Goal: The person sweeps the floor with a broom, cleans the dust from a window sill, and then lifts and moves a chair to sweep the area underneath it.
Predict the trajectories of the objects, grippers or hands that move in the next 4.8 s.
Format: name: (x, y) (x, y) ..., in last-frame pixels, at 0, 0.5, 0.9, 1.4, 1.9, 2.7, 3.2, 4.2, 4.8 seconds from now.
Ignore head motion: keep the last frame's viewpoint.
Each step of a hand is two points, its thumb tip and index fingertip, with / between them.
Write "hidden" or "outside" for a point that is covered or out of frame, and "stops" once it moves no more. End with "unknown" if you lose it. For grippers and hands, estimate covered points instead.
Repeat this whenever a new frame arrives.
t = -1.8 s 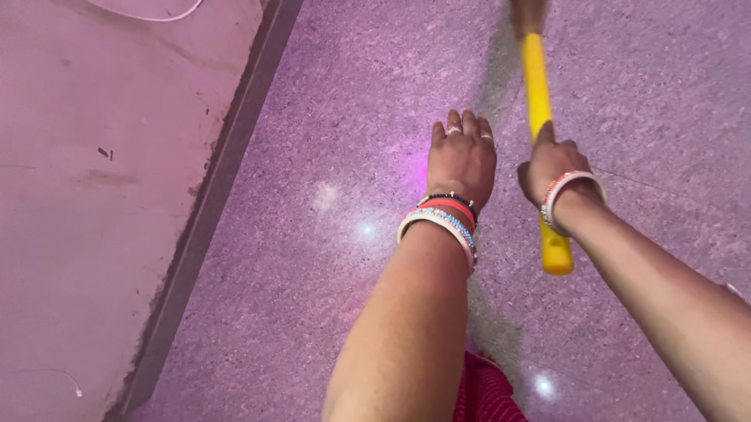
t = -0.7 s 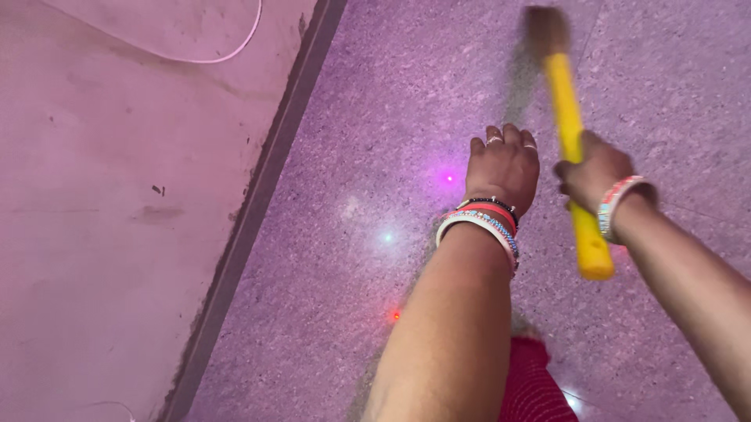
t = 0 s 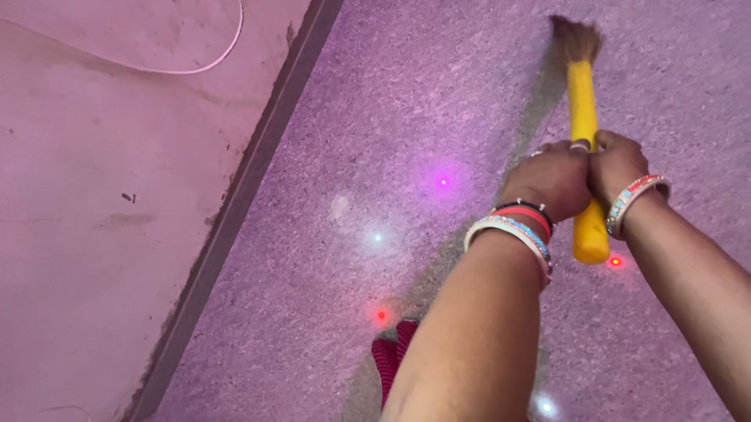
broom with yellow handle: (583, 123) (494, 117) (619, 104) (516, 100) (599, 48) (578, 29) outside (470, 8) outside
left hand: (579, 175)/(578, 155) (513, 169)/(512, 143) (610, 153)/(609, 149) (539, 149)/(539, 116) (586, 111)/(587, 85) (559, 90)/(563, 67) (486, 57)/(499, 30) (458, 61)/(469, 44) (505, 6)/outside
right hand: (583, 151)/(592, 138) (514, 148)/(513, 127) (609, 140)/(609, 140) (535, 130)/(531, 122) (595, 80)/(597, 67) (568, 77)/(557, 59) (500, 41)/(492, 29) (470, 49)/(464, 47) outside

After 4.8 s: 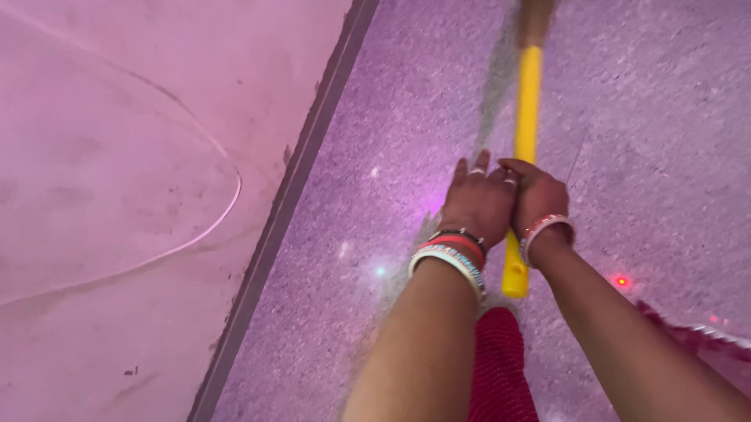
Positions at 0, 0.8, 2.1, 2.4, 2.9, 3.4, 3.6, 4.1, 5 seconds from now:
broom with yellow handle: (524, 131) (588, 104) (469, 55) (480, 70) outside (498, 21) outside (535, 33) (578, 78)
left hand: (503, 194)/(511, 173) (558, 171)/(564, 152) (463, 92)/(472, 80) (472, 119)/(477, 110) (467, 60)/(480, 30) (478, 69)/(490, 50) (475, 41)/(486, 14) (506, 70)/(518, 50) (588, 102)/(600, 102)
right hand: (513, 177)/(504, 162) (572, 154)/(560, 142) (475, 90)/(470, 88) (483, 110)/(479, 109) (480, 39)/(478, 37) (495, 56)/(501, 48) (489, 29)/(494, 20) (525, 61)/(537, 49) (559, 128)/(569, 130)

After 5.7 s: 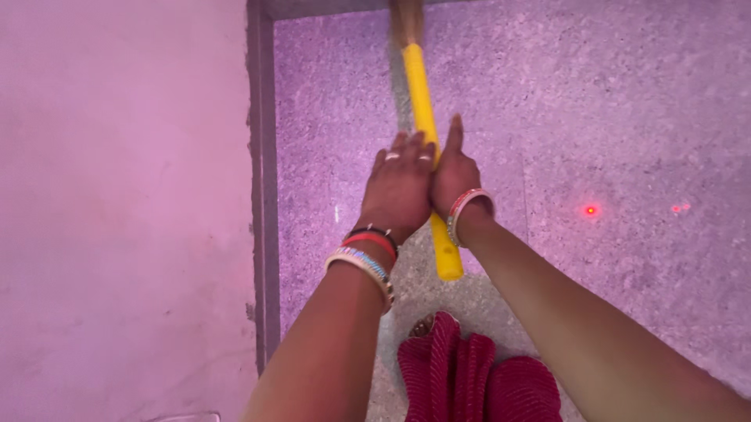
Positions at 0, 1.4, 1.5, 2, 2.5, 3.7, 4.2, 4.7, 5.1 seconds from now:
broom with yellow handle: (426, 125) (554, 138) (548, 146) (644, 175) (603, 170) (662, 227) (727, 224) (659, 241) (681, 246)
left hand: (428, 174)/(436, 138) (545, 175)/(541, 171) (547, 184)/(544, 182) (624, 224)/(621, 217) (614, 227)/(620, 210) (674, 279)/(686, 254) (708, 279)/(706, 246) (660, 298)/(667, 280) (652, 316)/(657, 305)
right hand: (429, 154)/(456, 122) (550, 175)/(552, 146) (550, 187)/(542, 161) (619, 212)/(606, 201) (601, 213)/(593, 209) (642, 265)/(636, 254) (704, 259)/(705, 255) (646, 284)/(650, 275) (650, 282)/(654, 285)

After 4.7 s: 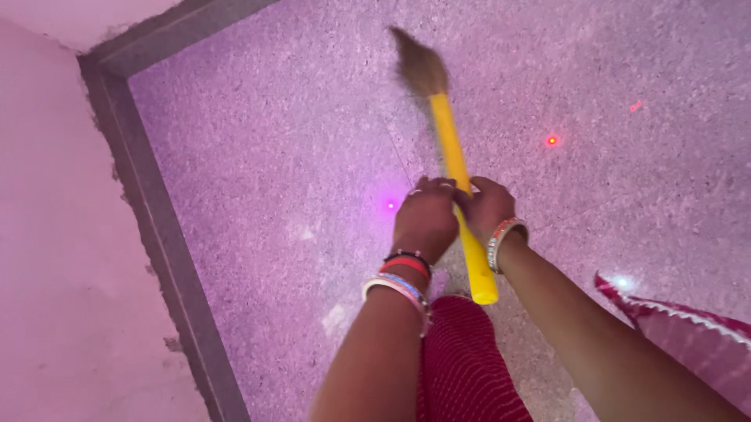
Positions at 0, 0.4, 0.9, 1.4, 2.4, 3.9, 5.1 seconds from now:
broom with yellow handle: (453, 154) (448, 151) (341, 225) (413, 210) (494, 254) (460, 315) (419, 361)
left hand: (442, 202)/(449, 185) (428, 221)/(435, 210) (355, 271)/(349, 258) (394, 281)/(384, 252) (483, 324)/(484, 304) (478, 365)/(466, 332) outside/(426, 397)
right hand: (454, 195)/(464, 186) (437, 192)/(450, 194) (358, 261)/(363, 239) (407, 248)/(417, 245) (490, 290)/(502, 288) (479, 351)/(480, 337) (440, 404)/(439, 379)

